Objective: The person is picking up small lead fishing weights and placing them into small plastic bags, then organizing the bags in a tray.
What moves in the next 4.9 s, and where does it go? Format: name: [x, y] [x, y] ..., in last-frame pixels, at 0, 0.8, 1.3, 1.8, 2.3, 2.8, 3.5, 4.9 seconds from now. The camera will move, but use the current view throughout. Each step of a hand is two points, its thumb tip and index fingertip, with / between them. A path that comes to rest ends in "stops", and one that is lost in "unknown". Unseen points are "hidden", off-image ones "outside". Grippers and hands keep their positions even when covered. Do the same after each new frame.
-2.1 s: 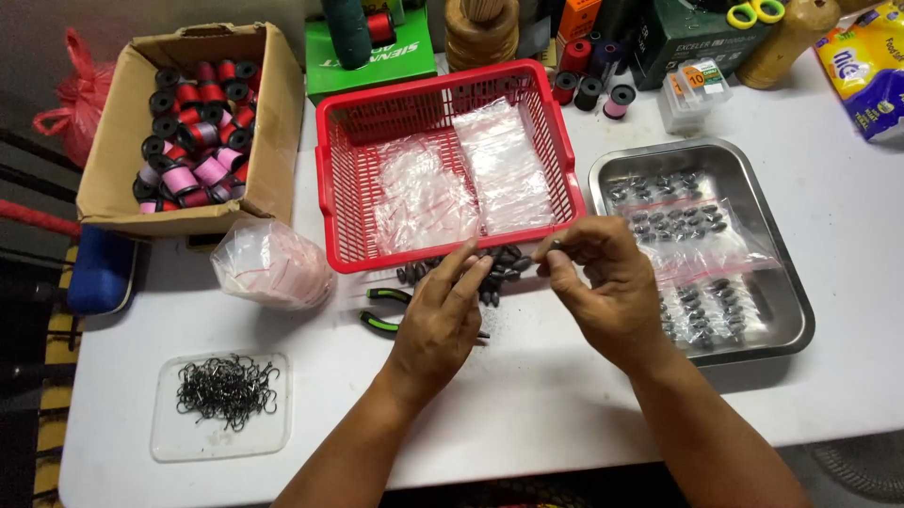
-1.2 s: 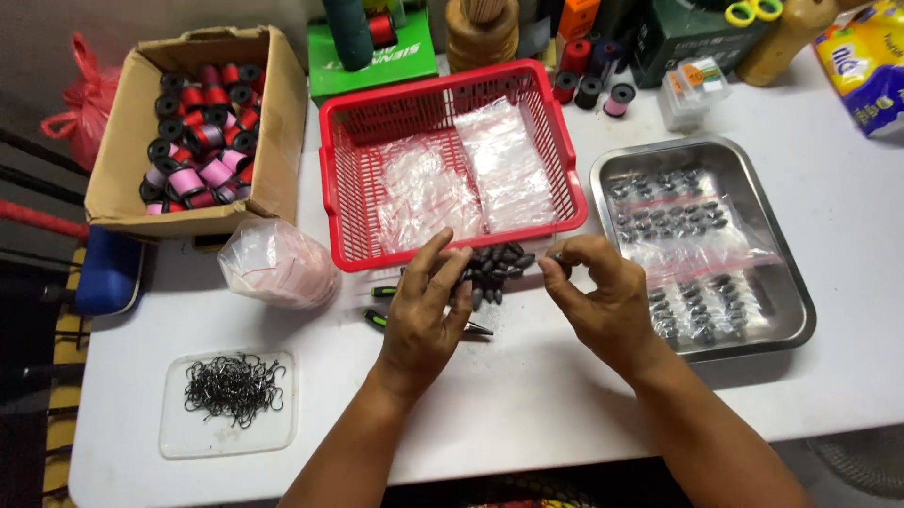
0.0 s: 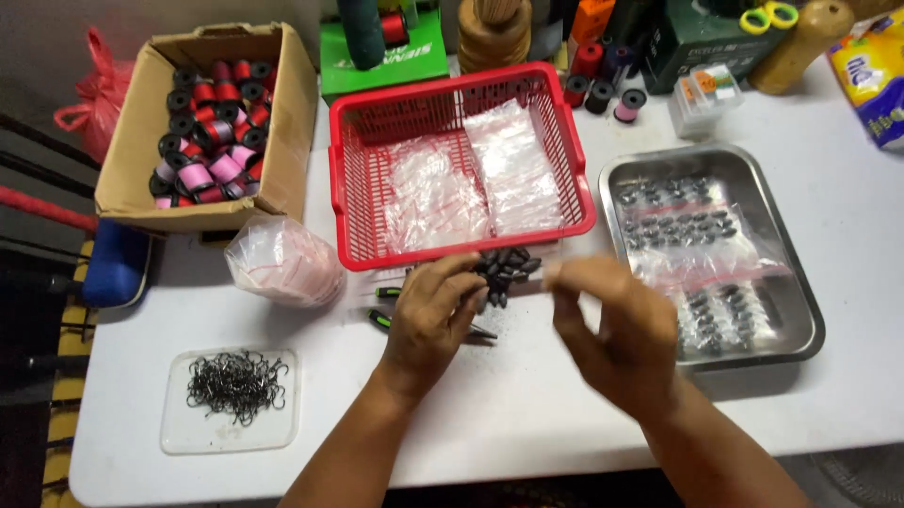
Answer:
small oval lead fishing weight: [517, 313] [514, 346] [520, 309] [537, 272] [498, 292] [555, 257] [526, 292] hidden
left hand: [483, 291]/[481, 279] [498, 300]/[496, 293] [494, 301]/[500, 295] [473, 290]/[493, 260] [479, 292]/[485, 258] [491, 296]/[494, 284] [482, 293]/[487, 268] [509, 306]/[516, 297]
right hand: [562, 292]/[556, 278] [508, 347]/[498, 334] [526, 321]/[518, 300] [536, 276]/[536, 258] [501, 299]/[495, 281] [548, 268]/[550, 246] [518, 302]/[517, 283] [537, 316]/[514, 295]

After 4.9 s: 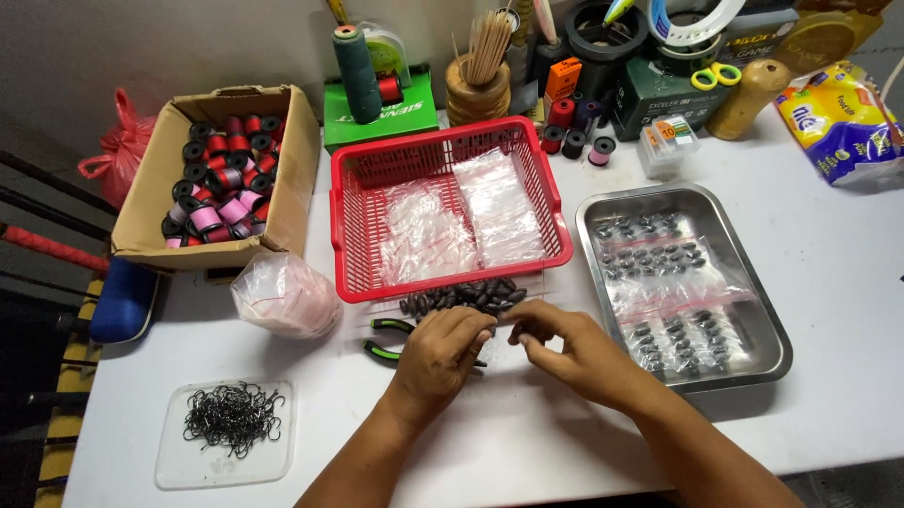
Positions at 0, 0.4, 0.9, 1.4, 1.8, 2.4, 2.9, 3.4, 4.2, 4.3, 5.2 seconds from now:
left hand: [493, 329]/[499, 321] [485, 329]/[487, 330] [404, 268]/[393, 296] [354, 254]/[338, 285] [379, 251]/[350, 276] [400, 268]/[382, 290] [407, 262]/[392, 280] [439, 305]/[427, 286] [456, 346]/[456, 341] [457, 345]/[457, 343] [450, 350]/[451, 347]
right hand: [520, 339]/[498, 320] [543, 339]/[533, 345] [663, 244]/[714, 268] [670, 214]/[716, 232] [643, 223]/[696, 230] [629, 228]/[661, 261] [605, 240]/[638, 277] [587, 281]/[578, 273] [523, 227]/[502, 203] [498, 295]/[485, 277] [481, 387]/[483, 380]

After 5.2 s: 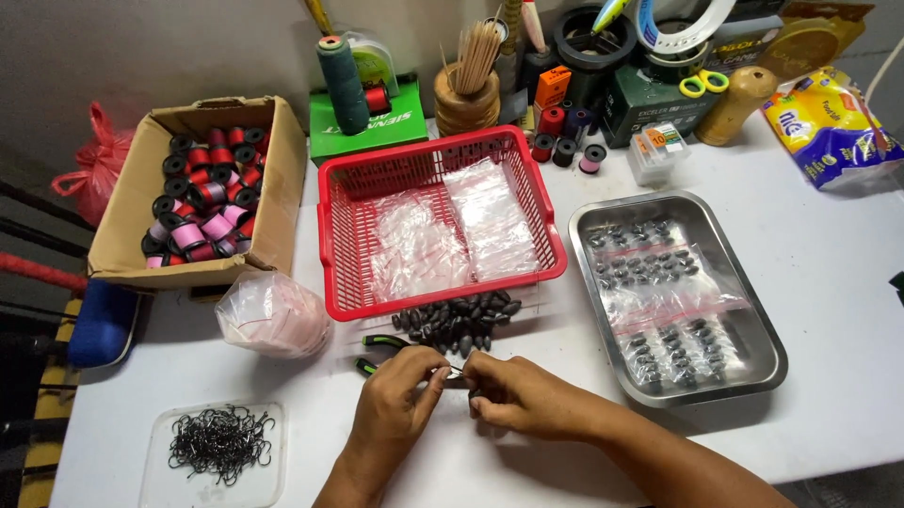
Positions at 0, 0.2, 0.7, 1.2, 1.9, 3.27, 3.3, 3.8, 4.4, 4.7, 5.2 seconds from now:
small oval lead fishing weight: [475, 394] [473, 391] [473, 407] [456, 380] [444, 373] [452, 297] [453, 294] hidden hidden hidden hidden
small clear zip bag with red stripe: hidden hidden hidden hidden [418, 252] [476, 280] [476, 280] [501, 284] [491, 292] [488, 301] [483, 305]
left hand: [444, 370]/[445, 366] [446, 369]/[447, 367] [445, 375]/[444, 370] [464, 389]/[460, 369] [450, 375]/[454, 362] [461, 299]/[460, 283] [462, 300]/[461, 283] [472, 326]/[467, 307] [469, 323]/[466, 305] [476, 328]/[476, 314] [483, 334]/[486, 318]
right hand: [476, 406]/[478, 399] [473, 400]/[467, 393] [478, 416]/[468, 409] [459, 373]/[449, 378] [431, 260]/[427, 258] [501, 278]/[491, 263] [499, 282]/[490, 265] [529, 261]/[522, 286] [544, 276]/[539, 259] [507, 303]/[502, 301] [508, 296]/[496, 296]

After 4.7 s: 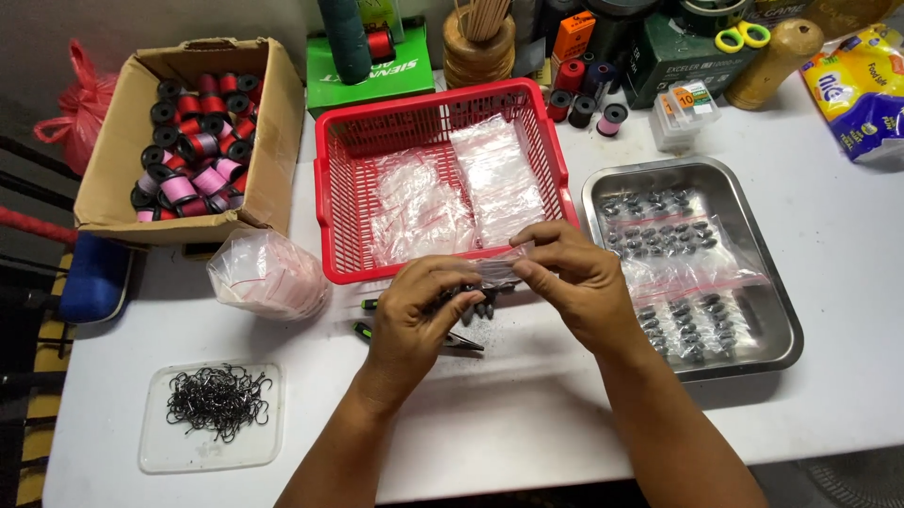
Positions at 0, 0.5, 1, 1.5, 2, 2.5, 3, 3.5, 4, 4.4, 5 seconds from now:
small clear zip bag with red stripe: [494, 265] [489, 269] [496, 260] [516, 231] [518, 244] [548, 232] [554, 225] [607, 138] [498, 275] [654, 112] [495, 266]
left hand: [481, 293]/[482, 278] [489, 299]/[492, 283] [472, 295]/[478, 280] [453, 274]/[456, 257] [435, 265]/[433, 248] [446, 268]/[439, 258] [459, 274]/[468, 257] [523, 294]/[534, 274] [413, 365]/[385, 166] [572, 472]/[529, 251] [304, 316]/[258, 162]
right hand: [515, 268]/[509, 266] [516, 261]/[503, 261] [526, 258]/[512, 248] [527, 259]/[507, 237] [543, 255]/[503, 246] [572, 229]/[515, 226] [556, 243]/[525, 212] [646, 197]/[600, 123] [529, 354]/[508, 210] [655, 234]/[627, 85] [457, 305]/[471, 215]

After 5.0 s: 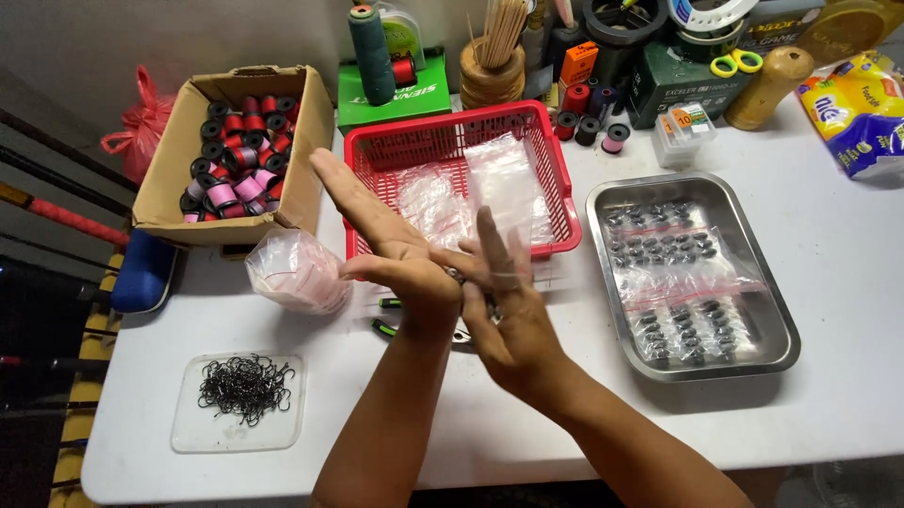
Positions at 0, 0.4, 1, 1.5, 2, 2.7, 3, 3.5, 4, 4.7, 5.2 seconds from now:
small oval lead fishing weight: hidden hidden hidden [608, 141] [585, 143] [541, 172] hidden hidden hidden [516, 202] [507, 203]
small clear zip bag with red stripe: [501, 257] [509, 223] [512, 238] [482, 234] [482, 229] [511, 243] [510, 241] [525, 225] [511, 213] [512, 186] [506, 184]
left hand: [340, 285]/[306, 164] [497, 274]/[476, 181] [513, 250]/[507, 220] [461, 188]/[519, 182] [448, 172]/[515, 196] [480, 185]/[543, 225] [484, 188]/[535, 233] [550, 252]/[541, 237] [535, 226]/[529, 223] [504, 204]/[509, 199] [496, 196]/[499, 192]
right hand: [468, 292]/[481, 211] [523, 311]/[478, 221] [538, 315]/[509, 286] [606, 155]/[603, 124] [586, 157]/[595, 137] [550, 174]/[543, 173] [518, 206]/[508, 207] [542, 204]/[541, 205] [533, 201]/[537, 175] [542, 167]/[528, 173] [531, 167]/[517, 178]

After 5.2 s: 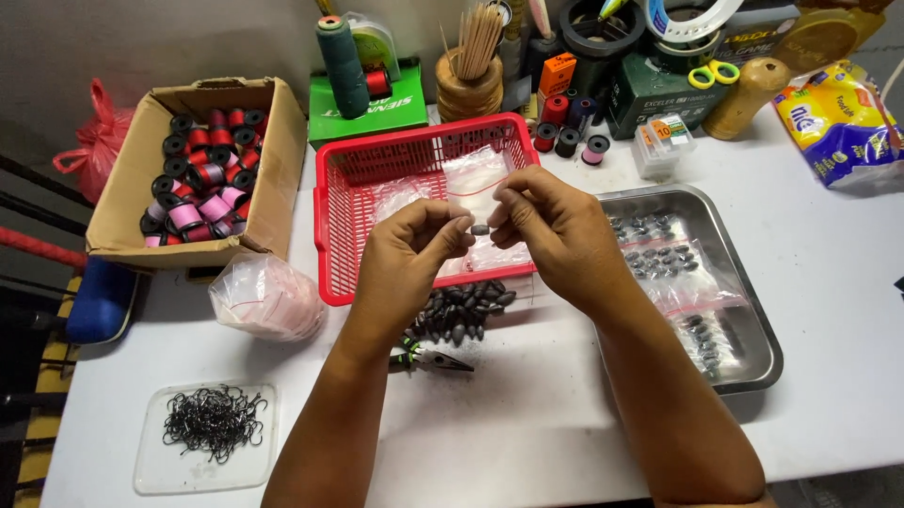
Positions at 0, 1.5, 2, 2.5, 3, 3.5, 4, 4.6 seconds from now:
left hand: [468, 222]/[472, 216] [452, 209]/[462, 205] [453, 207]/[463, 211] [447, 205]/[457, 206] [447, 201]/[457, 206] [444, 203]/[457, 208] [451, 202]/[462, 210] [451, 202]/[464, 204]
right hand: [504, 192]/[490, 202] [490, 206]/[478, 208] [491, 203]/[477, 207] [490, 195]/[480, 204] [489, 196]/[476, 206] [488, 200]/[476, 206] [485, 202]/[478, 203] [486, 194]/[476, 197]

